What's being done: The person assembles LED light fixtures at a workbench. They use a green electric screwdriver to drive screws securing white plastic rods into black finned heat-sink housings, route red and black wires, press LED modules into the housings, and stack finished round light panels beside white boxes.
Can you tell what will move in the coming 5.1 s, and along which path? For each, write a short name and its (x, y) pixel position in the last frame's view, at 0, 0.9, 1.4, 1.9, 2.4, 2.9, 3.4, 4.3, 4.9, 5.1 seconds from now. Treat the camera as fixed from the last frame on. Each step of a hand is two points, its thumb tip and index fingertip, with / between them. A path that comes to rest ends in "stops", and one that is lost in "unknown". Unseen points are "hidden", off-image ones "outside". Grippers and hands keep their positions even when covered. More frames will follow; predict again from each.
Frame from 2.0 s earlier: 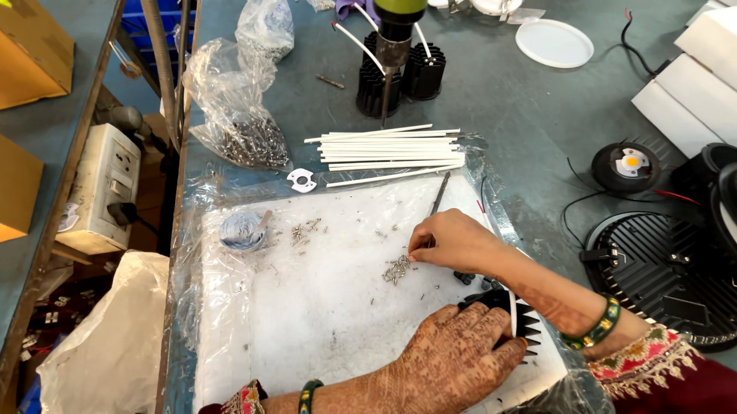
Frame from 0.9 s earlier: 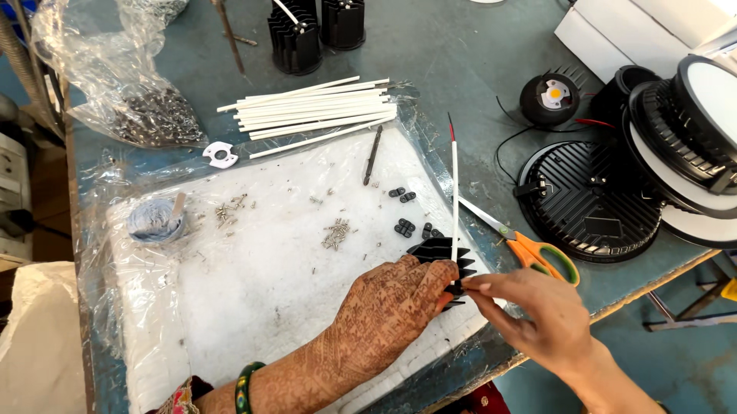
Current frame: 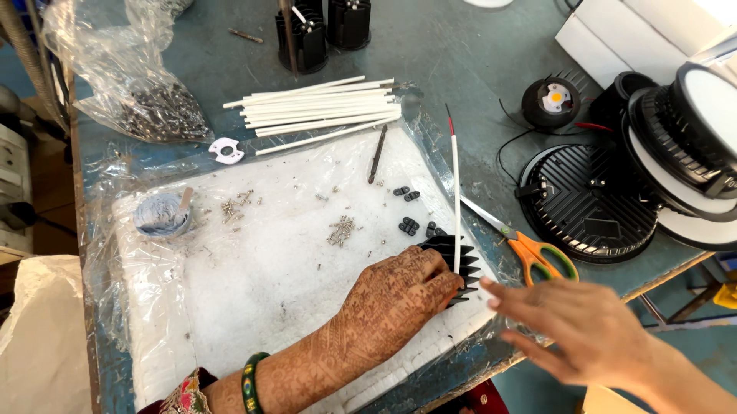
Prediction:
green electric screwdriver: (288, 32) outside (731, 234) (713, 241) (712, 243) (706, 220) (677, 225) (709, 218) (728, 218) (725, 213)
left hand: (450, 304)/(452, 289) (447, 301)/(450, 289) (451, 301)/(454, 283) (451, 305)/(455, 284) (451, 301)/(455, 284) (450, 302)/(453, 285) (451, 300)/(450, 285) (346, 225)/(345, 222) (394, 246)/(401, 243) (431, 285)/(436, 275)
right hand: (501, 331)/(492, 295) outside outside outside outside/(702, 219) outside/(669, 196) outside outside/(717, 205) outside/(714, 216) outside/(705, 215)

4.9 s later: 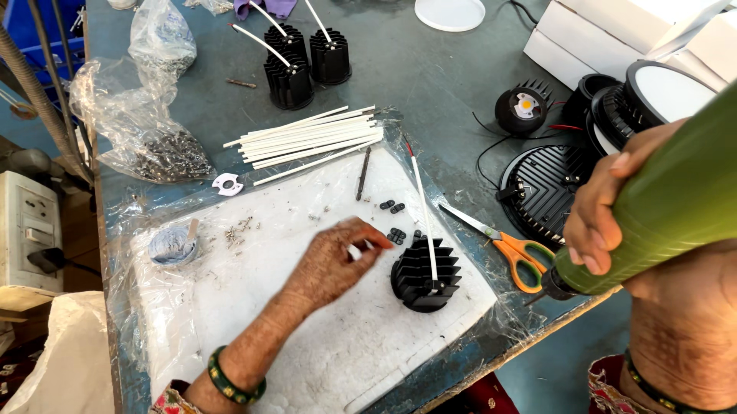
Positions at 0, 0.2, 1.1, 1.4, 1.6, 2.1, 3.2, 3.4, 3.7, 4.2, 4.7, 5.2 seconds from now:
green electric screwdriver: (668, 195) (663, 191) (692, 171) (696, 174) (670, 194) (607, 201) (536, 170) (538, 175) (579, 210) (654, 208) (636, 209) (640, 211)
left hand: (380, 255)/(387, 252) (415, 287)/(420, 277) (428, 289)/(425, 281) (410, 291)/(425, 288) (415, 301)/(421, 277) (419, 313)/(433, 282) (435, 318)/(420, 239) (435, 317)/(421, 241) (435, 314)/(419, 241) stops
right hand: outside/(631, 193) outside/(622, 193) outside/(616, 196) outside/(638, 194) outside/(644, 170) (715, 213)/(596, 172) (623, 219)/(485, 170) (643, 223)/(491, 184) (687, 256)/(508, 204) outside/(624, 192) outside/(607, 194) outside/(627, 186)

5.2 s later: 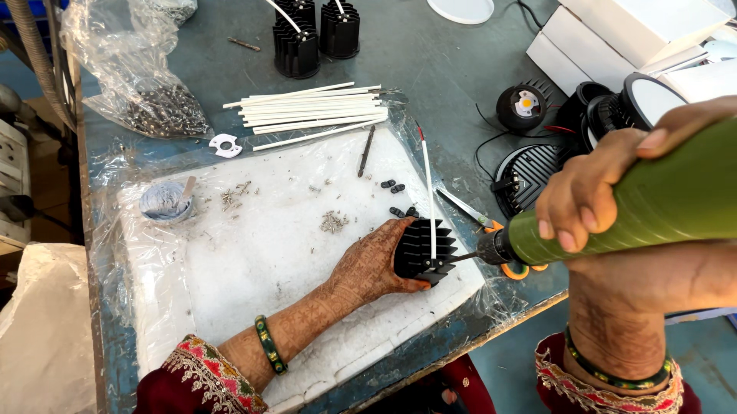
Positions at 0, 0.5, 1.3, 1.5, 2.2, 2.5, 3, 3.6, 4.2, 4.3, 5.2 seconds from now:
black finned heat sink with white sleeved wire: (424, 252) (424, 251) (431, 250) (430, 250) (429, 248) (423, 236) (424, 228) (433, 246) (434, 246) (434, 247) (426, 249)
green electric screwdriver: (651, 195) (638, 190) (615, 210) (620, 202) (600, 165) (606, 185) (609, 185) (634, 189) (631, 194) (631, 194) outside
left hand: (426, 293)/(411, 221) (427, 292)/(410, 221) (444, 288)/(428, 224) (445, 287)/(429, 223) (443, 286)/(427, 223) (438, 256)/(422, 207) (443, 238)/(416, 201) (446, 287)/(434, 220) (445, 288)/(434, 222) (444, 288)/(433, 223) (439, 287)/(423, 219)
right hand: outside/(638, 174) outside/(617, 181) (718, 246)/(605, 184) (713, 224)/(603, 184) (670, 168)/(604, 155) (682, 112)/(635, 132) (683, 116)/(636, 131) (717, 149)/(653, 151) (696, 172)/(642, 167) (705, 183)/(635, 172) outside/(588, 165)

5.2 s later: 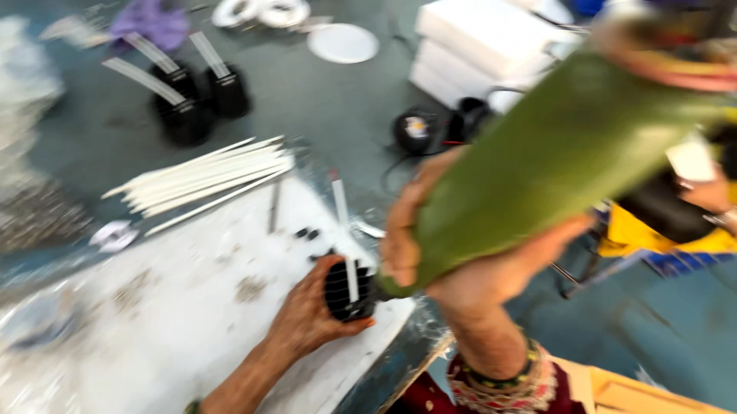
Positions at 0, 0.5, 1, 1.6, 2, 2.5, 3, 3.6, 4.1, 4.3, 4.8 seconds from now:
black finned heat sink with white sleeved wire: (349, 291) hidden hidden (343, 306) (346, 293) (350, 289) (343, 276) (354, 289) stops
green electric screwdriver: (547, 155) (284, 175) (285, 168) (370, 156) (529, 203) (509, 134) (480, 139) (483, 159) (484, 169) (484, 172) (484, 179)
left hand: (369, 326)/(340, 261) (300, 246)/(314, 200) (347, 268)/(347, 228) (360, 330)/(335, 273) (372, 325)/(345, 267) (370, 326)/(342, 263) (367, 313)/(333, 255) (374, 328)/(348, 264) stops
right hand: (610, 227)/(427, 204) (471, 235)/(378, 199) (480, 248)/(384, 230) (512, 230)/(386, 200) (577, 252)/(417, 218) (548, 249)/(407, 189) (485, 202)/(401, 154) (508, 215)/(421, 171) (526, 229)/(420, 187) (540, 203)/(429, 205) (555, 204)/(418, 225)

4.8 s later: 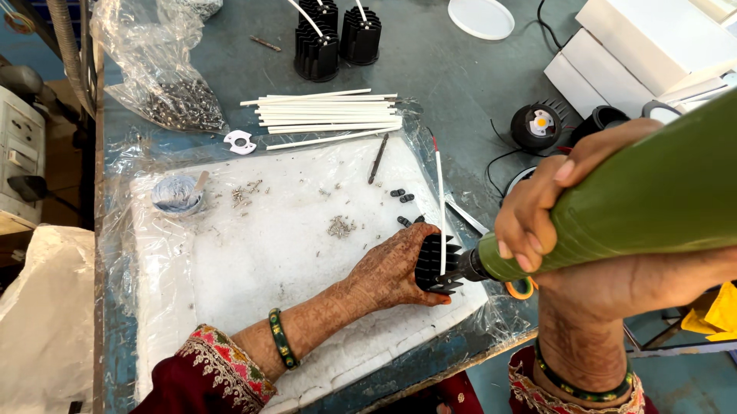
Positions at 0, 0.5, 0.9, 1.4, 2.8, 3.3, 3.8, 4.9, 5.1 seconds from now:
black finned heat sink with white sleeved wire: (438, 265) (438, 264) (435, 263) (420, 267) (431, 260) (433, 261) (423, 266) (362, 12) (362, 12)
green electric screwdriver: (639, 193) (631, 196) (652, 150) (631, 196) outside stops
left hand: (444, 306)/(436, 236) (444, 307)/(435, 236) (445, 306)/(437, 236) (444, 307)/(433, 238) (444, 304)/(434, 236) (442, 307)/(436, 236) (425, 306)/(430, 234) (391, 24)/outside (546, 67)/(555, 11)
right hand: outside/(580, 214) outside/(564, 199) outside/(542, 180) outside/(515, 198) unknown

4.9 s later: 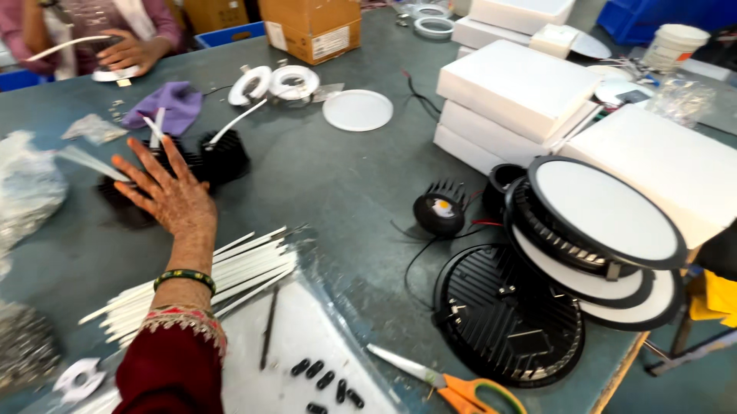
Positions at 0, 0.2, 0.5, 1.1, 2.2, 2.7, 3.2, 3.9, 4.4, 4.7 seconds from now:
black heat sink with yellow LED chip: (441, 208) (441, 208) (428, 202) (282, 219) (289, 208) (295, 218) (294, 225) (291, 233) outside outside
black cylindrical light housing: (503, 190) (503, 190) (500, 185) (348, 197) (332, 202) stops
round white light panel with black rim: (606, 209) (606, 209) (606, 209) (597, 201) (507, 186) (447, 167) stops
round white light panel with black rim: (576, 270) (576, 270) (576, 270) (575, 263) (538, 256) (518, 252) stops
round black ribbed light panel: (570, 239) (570, 239) (570, 239) (572, 238) (531, 225) (453, 203) stops
left hand: (244, 169)/(183, 119) (414, 167)/(396, 116) (505, 187)/(524, 171) (343, 205)/(345, 192) (329, 236)/(324, 187) (297, 246)/(304, 214) (293, 234)/(316, 214) (270, 224)/(268, 210) outside outside

